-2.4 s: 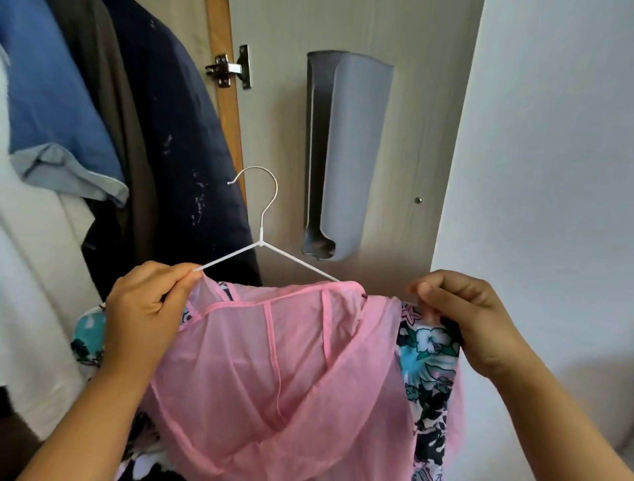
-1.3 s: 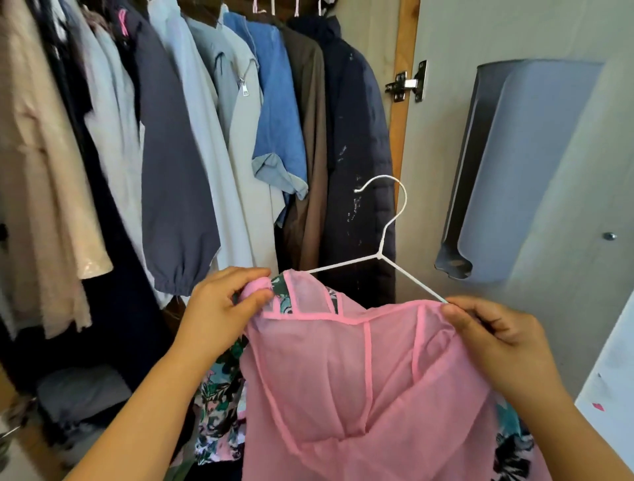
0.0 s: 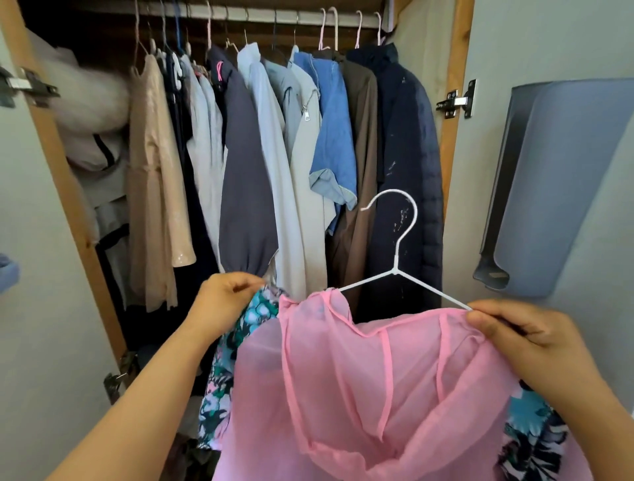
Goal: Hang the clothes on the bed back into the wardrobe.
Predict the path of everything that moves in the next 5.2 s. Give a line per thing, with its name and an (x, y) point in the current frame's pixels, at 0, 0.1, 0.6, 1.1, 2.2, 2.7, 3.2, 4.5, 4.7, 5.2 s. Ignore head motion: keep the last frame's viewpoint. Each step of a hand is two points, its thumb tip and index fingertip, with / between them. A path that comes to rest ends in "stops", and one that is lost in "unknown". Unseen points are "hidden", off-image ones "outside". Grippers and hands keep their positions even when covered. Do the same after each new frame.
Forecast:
pink hooded jacket with floral sleeves on white hanger: (376, 417) (374, 417) (346, 410) (312, 364) (195, 175) (193, 150) (172, 135) (153, 135) (155, 138) (158, 151)
left hand: (257, 286)/(267, 283) (268, 286)/(272, 294) (272, 280)/(268, 294) (244, 252)/(238, 236) (166, 98)/(171, 100) (180, 77)/(170, 63) (162, 51)/(147, 33) (113, 87)/(107, 74) (120, 92)/(116, 84) (136, 104)/(131, 96)
right hand: (465, 322)/(461, 312) (460, 323)/(454, 310) (450, 304)/(443, 309) (395, 263)/(385, 265) (208, 97)/(197, 93) (184, 104)/(184, 79) (152, 74)/(159, 57) (122, 64)/(133, 50) (128, 77)/(135, 48) (146, 101)/(161, 62)

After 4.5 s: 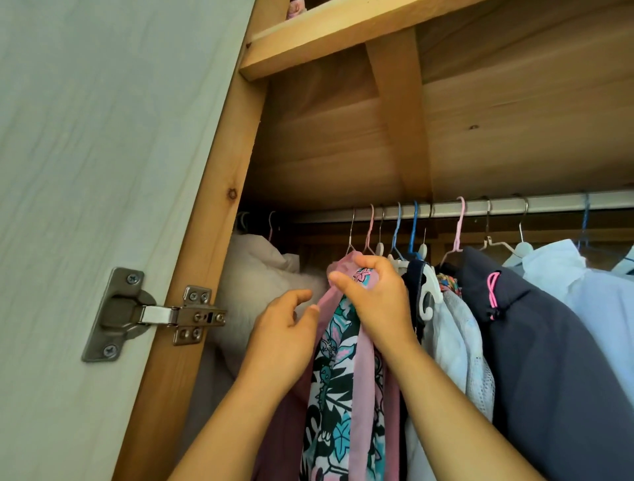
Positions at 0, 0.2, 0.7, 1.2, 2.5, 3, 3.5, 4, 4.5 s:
pink hooded jacket with floral sleeves on white hanger: (342, 387) (345, 395) (342, 449) outside stops
left hand: (310, 302)/(310, 285) (316, 311)/(317, 297) (330, 338)/(328, 320) outside unknown
right hand: (332, 273)/(353, 254) (335, 289)/(355, 252) (348, 332)/(389, 272) outside unknown

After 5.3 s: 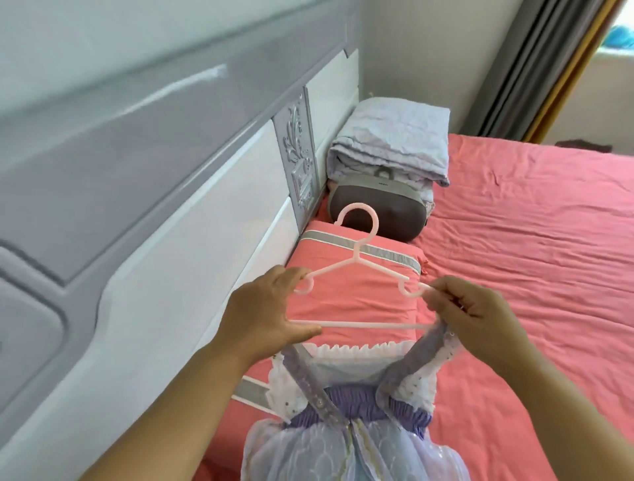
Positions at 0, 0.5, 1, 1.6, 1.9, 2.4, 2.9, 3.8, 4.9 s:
lilac and blue tulle dress on pink hanger: (357, 426) outside hidden hidden hidden hidden hidden hidden hidden

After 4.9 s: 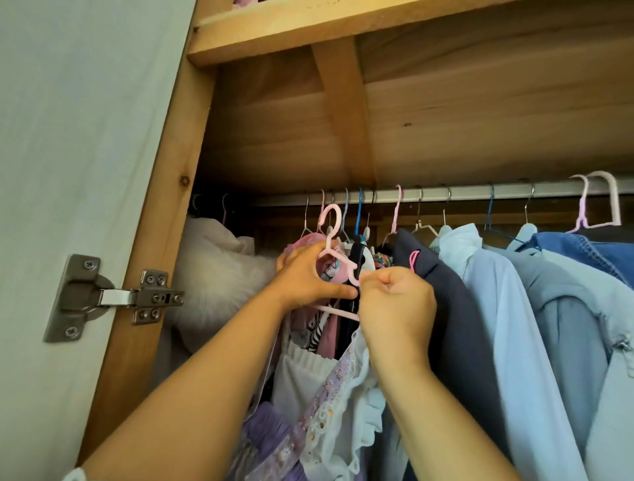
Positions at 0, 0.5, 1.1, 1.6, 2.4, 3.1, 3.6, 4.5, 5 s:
lilac and blue tulle dress on pink hanger: (297, 431) (286, 407) (285, 411) (275, 401) (285, 350) (287, 336) (281, 335) (284, 335) (287, 332)
left hand: (364, 290)/(341, 242) (337, 273)/(317, 232) (314, 288)/(323, 285) (307, 250)/(310, 271) (308, 226)/(307, 236) (292, 218)/(295, 226) (288, 217)/(292, 223) (283, 225)/(287, 232) (292, 225)/(289, 230)
right hand: (369, 269)/(363, 282) (327, 269)/(323, 276) (331, 260)/(326, 264) (311, 260)/(316, 253) (317, 285)/(349, 230) (317, 286)/(337, 246) (315, 288)/(332, 248) stops

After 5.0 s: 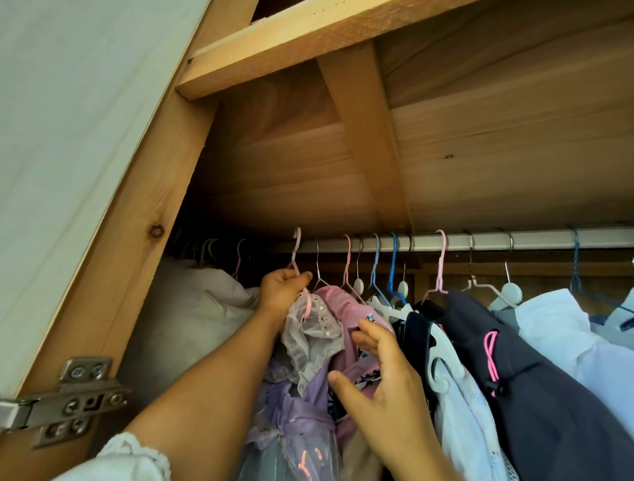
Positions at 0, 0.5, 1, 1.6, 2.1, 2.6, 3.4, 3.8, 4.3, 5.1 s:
lilac and blue tulle dress on pink hanger: (297, 417) (291, 419) (287, 423) (286, 429) (284, 437) (282, 417) (286, 419) (278, 466) outside outside
left hand: (310, 276)/(306, 282) (310, 282)/(298, 263) (300, 280)/(294, 264) (317, 270)/(300, 264) (314, 279)/(293, 256) (318, 282)/(306, 263) (309, 272)/(304, 264) (297, 292)/(290, 268) (276, 444)/(276, 404) outside
right hand: (328, 376)/(354, 321) (322, 359)/(347, 306) (318, 356)/(344, 305) (316, 360)/(344, 307) (308, 344)/(333, 291) (274, 287)/(298, 253) (273, 299)/(308, 254) (284, 351)/(311, 299) outside/(311, 415) outside

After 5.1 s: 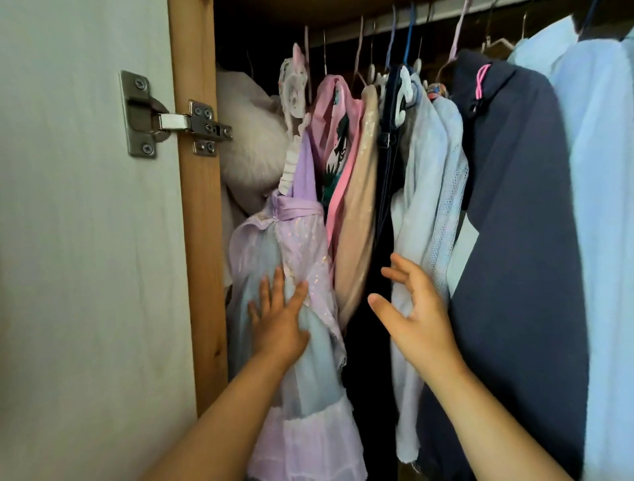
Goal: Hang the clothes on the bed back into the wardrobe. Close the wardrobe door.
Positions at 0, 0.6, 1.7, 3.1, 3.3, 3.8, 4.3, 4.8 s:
white wardrobe door with gold handle: (89, 248) (89, 248) (89, 248) outside outside outside outside (322, 410)
left hand: (308, 327)/(304, 276) (366, 339)/(348, 293) outside unknown
right hand: (369, 297)/(386, 253) (407, 360)/(431, 302) outside unknown

